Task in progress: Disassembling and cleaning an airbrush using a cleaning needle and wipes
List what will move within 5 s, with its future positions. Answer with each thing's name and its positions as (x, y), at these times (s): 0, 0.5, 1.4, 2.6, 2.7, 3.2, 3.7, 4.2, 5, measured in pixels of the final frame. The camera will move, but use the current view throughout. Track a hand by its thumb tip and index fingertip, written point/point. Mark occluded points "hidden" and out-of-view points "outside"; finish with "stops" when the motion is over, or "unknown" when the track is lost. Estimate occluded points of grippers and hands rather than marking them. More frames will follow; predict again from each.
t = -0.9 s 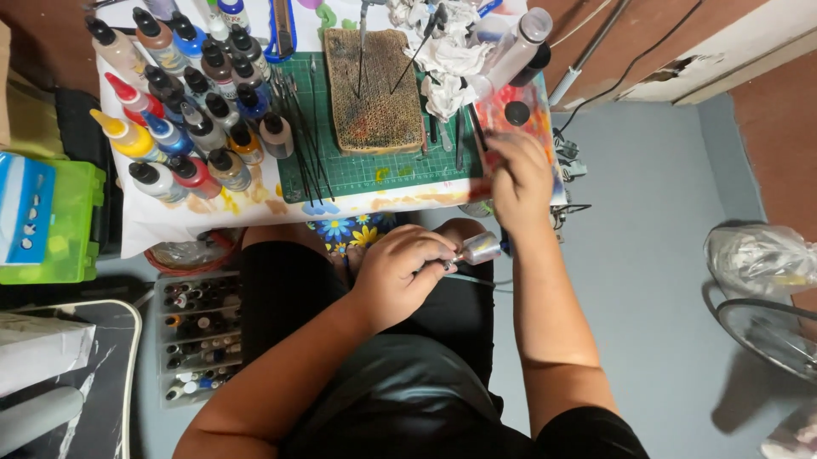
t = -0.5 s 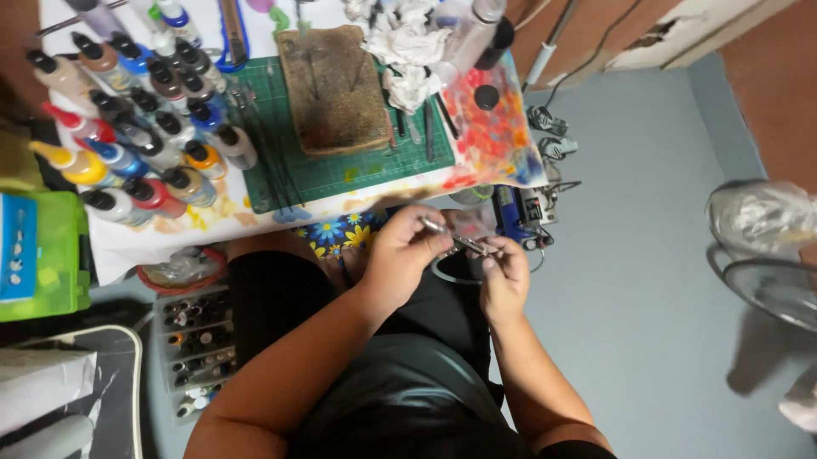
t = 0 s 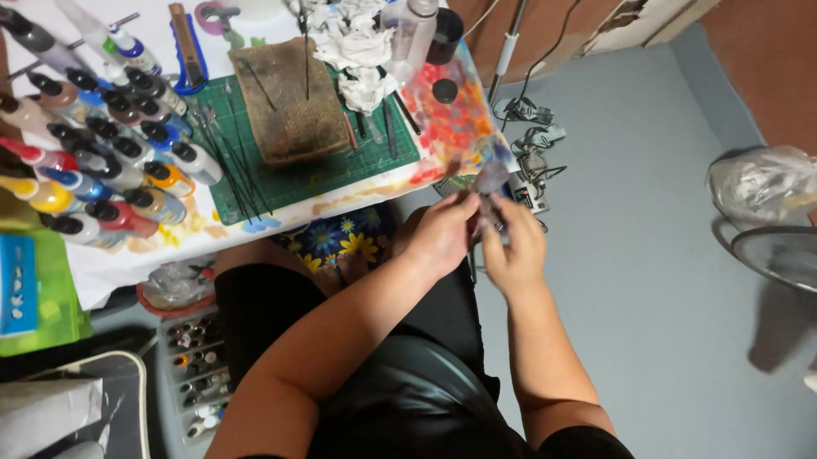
silver airbrush with paint cup: (489, 208) (495, 178) (441, 191) (380, 228) (382, 229) (383, 240) (385, 240) (388, 240) (389, 249)
thin metal airbrush needle: hidden hidden hidden (473, 183) (492, 217) (472, 278) (473, 268) (472, 265) (478, 259)
left hand: (477, 194)/(478, 198) (481, 165)/(482, 175) (434, 177)/(444, 180) (383, 233)/(391, 225) (383, 234)/(394, 223) (385, 241)/(392, 241) (387, 240)/(391, 241) (390, 239)/(393, 238) (398, 254)/(408, 232)
right hand: (481, 219)/(491, 197) (489, 185)/(500, 164) (497, 176)/(499, 158) (503, 204)/(496, 197) (507, 236)/(504, 218) (516, 283)/(502, 283) (516, 275)/(502, 274) (515, 273)/(502, 271) (513, 261)/(508, 264)

